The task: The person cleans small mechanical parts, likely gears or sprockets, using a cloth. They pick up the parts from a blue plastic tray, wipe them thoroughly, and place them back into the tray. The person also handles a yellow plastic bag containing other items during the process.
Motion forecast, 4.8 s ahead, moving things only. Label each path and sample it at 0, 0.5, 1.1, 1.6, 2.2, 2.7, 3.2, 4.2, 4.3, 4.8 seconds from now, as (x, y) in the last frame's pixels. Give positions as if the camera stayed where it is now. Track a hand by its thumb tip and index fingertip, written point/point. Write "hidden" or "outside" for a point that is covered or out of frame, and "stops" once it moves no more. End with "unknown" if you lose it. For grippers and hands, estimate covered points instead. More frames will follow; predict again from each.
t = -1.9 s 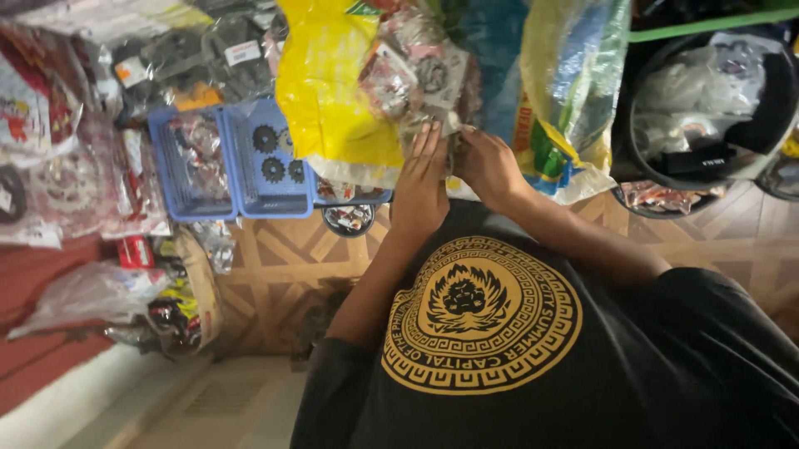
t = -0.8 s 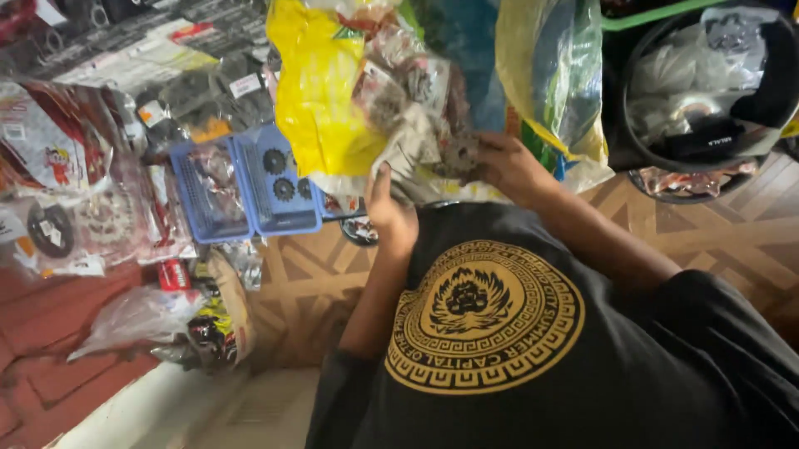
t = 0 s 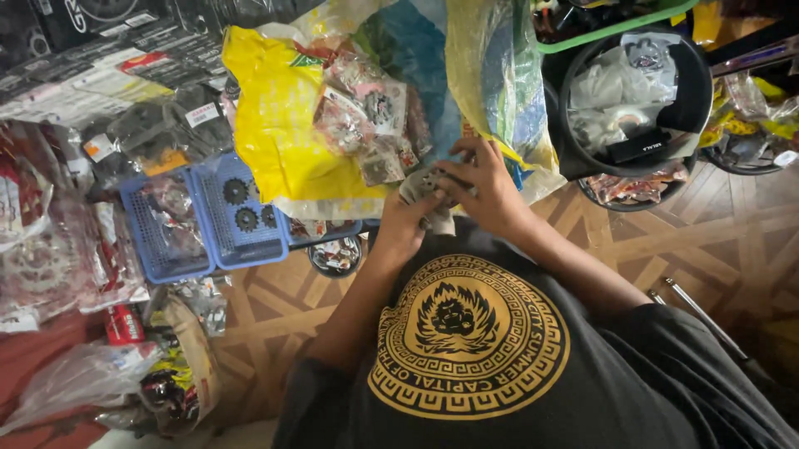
grayish-white cleaning cloth: (424, 196) (376, 225) (254, 279) (229, 271) (198, 261) (279, 255) (234, 194) (400, 191) (413, 186) (390, 184)
small bare metal sprocket: (432, 182) (392, 220) hidden hidden (245, 263) stops
sprocket packet with white card: (385, 163) (385, 163) (385, 163) (384, 172) (383, 182) (358, 193) (336, 203) (442, 196) (449, 199) (439, 184)
left hand: (443, 192)/(440, 190) (402, 228)/(394, 225) (252, 288)/(254, 283) (231, 272)/(236, 276) (196, 269)/(194, 269) (261, 255)/(268, 252) (273, 243)/(264, 226) (454, 258)/(431, 189) (458, 274)/(444, 200) (442, 269)/(423, 202)
right hand: (439, 184)/(439, 159) (393, 240)/(381, 227) (278, 290)/(252, 269) (256, 256)/(245, 242) (367, 193)/(368, 181) (330, 209)/(327, 204) (300, 220)/(298, 205) (450, 184)/(413, 188) (445, 179)/(414, 182) (456, 168)/(427, 169)

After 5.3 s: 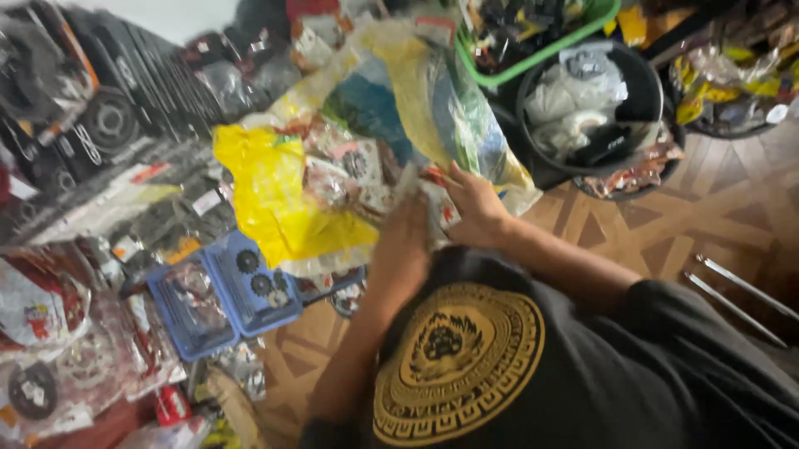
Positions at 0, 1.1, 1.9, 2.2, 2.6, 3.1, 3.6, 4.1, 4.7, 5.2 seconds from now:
grayish-white cleaning cloth: (409, 187) (368, 232) (254, 355) (251, 355) (290, 339) (283, 332) (254, 284) (325, 242) (398, 228) (409, 237)
sprocket packet with white card: (438, 210) (341, 218) (288, 336) (268, 341) (287, 347) (278, 340) (252, 337) stops
sprocket in clear reddish packet: hidden hidden hidden hidden hidden hidden (337, 241) (381, 231) (435, 236) (447, 228)
left hand: (432, 237)/(421, 198) (379, 264)/(352, 237) (285, 359)/(268, 344) (271, 357)/(262, 345) (305, 336)/(299, 330) (298, 334)/(288, 330) (276, 300)/(268, 290) (357, 273)/(345, 246) (413, 250)/(410, 222) (435, 262)/(429, 232)
right hand: (444, 232)/(437, 180) (377, 247)/(383, 232) (281, 334)/(278, 330) (279, 330)/(278, 329) (251, 329)/(253, 326) (324, 250)/(315, 235) (320, 261)/(320, 248) (369, 225)/(361, 227) (435, 223)/(417, 225) (443, 210)/(430, 223)

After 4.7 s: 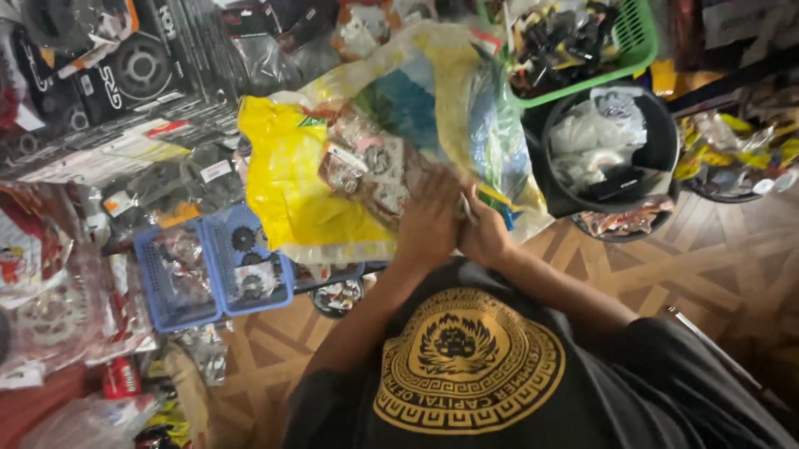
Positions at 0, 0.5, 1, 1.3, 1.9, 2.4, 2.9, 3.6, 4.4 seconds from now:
grayish-white cleaning cloth: (447, 177) (452, 190) (386, 205) (386, 195) (404, 191) (370, 214) (264, 272) (265, 205) (403, 147)
sprocket in clear reddish packet: (464, 203) (477, 198) (435, 196) (431, 190) (432, 176) (408, 190) (302, 249) (291, 211) (291, 211)
sprocket in clear plastic packet: hidden hidden hidden hidden hidden hidden (383, 159) (385, 166) (431, 139)
left hand: (456, 203)/(460, 174) (472, 221)/(475, 189) (421, 210)/(406, 202) (411, 188)/(396, 181) (420, 216)/(397, 183) (364, 236)/(355, 214) (272, 265)/(258, 268) (283, 219)/(267, 209) (437, 170)/(421, 143)
right hand: (477, 185)/(457, 184) (486, 175)/(468, 186) (453, 193)/(435, 170) (431, 209)/(422, 181) (424, 213)/(412, 198) (377, 188)/(369, 185) (380, 171)/(352, 156) (375, 186)/(374, 177) (445, 149)/(431, 150)

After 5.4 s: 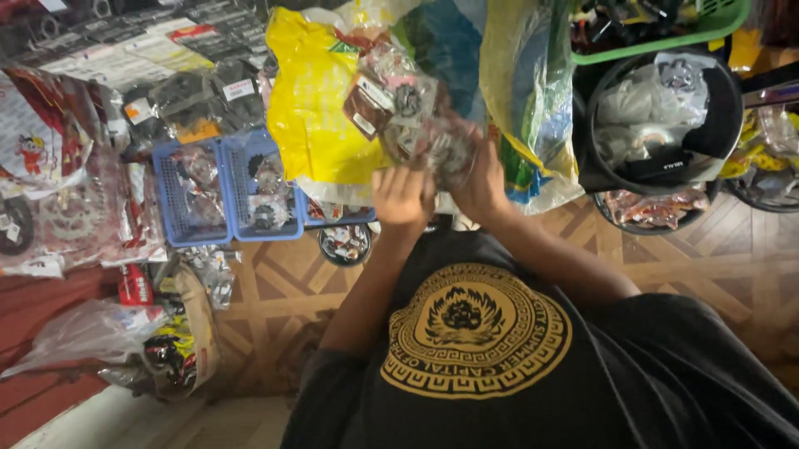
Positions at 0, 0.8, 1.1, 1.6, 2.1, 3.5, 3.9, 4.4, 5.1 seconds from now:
grayish-white cleaning cloth: hidden hidden hidden (396, 164) (386, 161) (399, 185) (375, 191) (294, 188) (191, 168)
sprocket in clear plastic packet: (444, 148) (411, 165) (413, 151) (417, 172) (409, 177) (412, 164) (374, 182) (300, 184) (203, 162)
left hand: (428, 168)/(422, 176) (403, 148)/(398, 143) (420, 174)/(425, 166) (406, 187)/(395, 165) (397, 174)/(391, 159) (415, 211)/(426, 190) (380, 216)/(395, 193) (308, 213)/(311, 191) (214, 189)/(201, 168)
right hand: (432, 167)/(455, 122) (421, 176)/(422, 158) (465, 131)/(424, 132) (435, 156)/(412, 155) (408, 178)/(406, 171) (435, 183)/(426, 171) (399, 195)/(390, 188) (325, 202)/(317, 187) (225, 162)/(221, 153)

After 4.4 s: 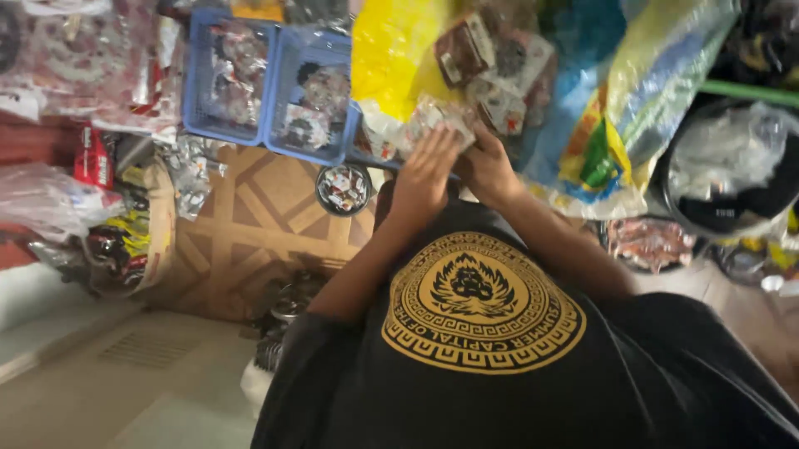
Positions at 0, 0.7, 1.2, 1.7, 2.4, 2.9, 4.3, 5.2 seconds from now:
grayish-white cleaning cloth: (439, 125) (292, 45) (308, 50) (367, 11) (458, 58) (484, 72) (286, 99) (281, 64)
sprocket in clear plastic packet: (439, 122) (303, 45) (303, 54) (296, 52) (296, 52) (296, 52) (296, 52) hidden
dark red packet with barcode: (464, 50) (464, 50) (464, 50) (486, 73) (480, 99) (493, 107) (306, 111) (277, 73)
small gray metal sprocket: hidden hidden hidden hidden (440, 38) (440, 38) (440, 38) (417, 61)
left hand: (440, 158)/(457, 136) (307, 82)/(305, 51) (316, 80)/(314, 54) (364, 55)/(370, 8) (446, 102)/(467, 60) (476, 120)/(494, 74) (278, 106)/(269, 99) (287, 90)/(290, 64)
right hand: (449, 152)/(446, 132) (316, 55)/(314, 43) (354, 45)/(350, 13) (483, 42)/(495, 38) (493, 63)/(478, 69) (498, 104)/(491, 94) (333, 148)/(308, 119) (387, 64)/(379, 39)

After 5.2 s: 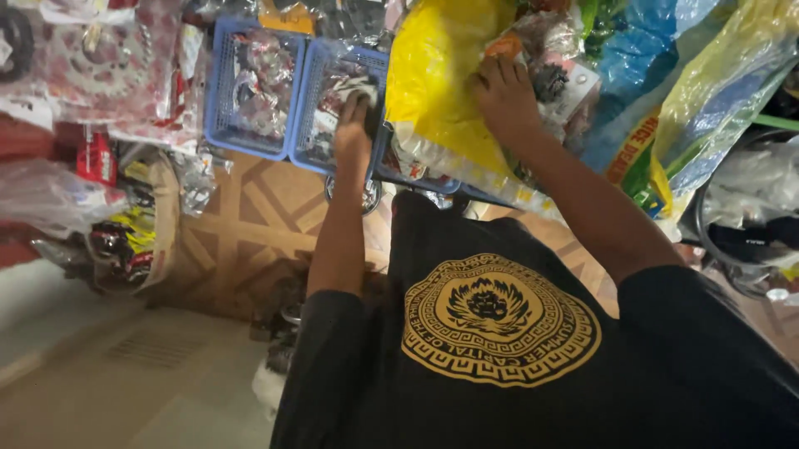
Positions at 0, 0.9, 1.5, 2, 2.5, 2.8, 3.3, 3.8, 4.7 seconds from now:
grayish-white cleaning cloth: (358, 94) (616, 138) (722, 105) (638, 146) (576, 133) (528, 119) (392, 129) (371, 79) (455, 59)
small gray metal sprocket: (487, 81) (586, 136) (625, 120) (596, 168) (541, 155) (509, 136) (407, 147) hidden hidden
packet with orange and white label: (509, 52) (509, 52) (509, 52) (509, 52) (509, 52) (509, 52) (509, 52) (509, 52) (493, 89)
left hand: (363, 118)/(367, 93) (605, 173)/(616, 152) (700, 151)/(723, 129) (633, 175)/(637, 158) (571, 147)/(573, 134) (520, 146)/(538, 128) (399, 153)/(403, 144) (381, 94)/(386, 93) (457, 89)/(440, 62)
right hand: (482, 94)/(477, 72) (660, 111)/(610, 93) (741, 118)/(699, 99) (696, 152)/(664, 152) (584, 163)/(583, 142) (522, 140)/(513, 131) (415, 134)/(403, 127) (474, 92)/(466, 72) (542, 67)/(522, 73)

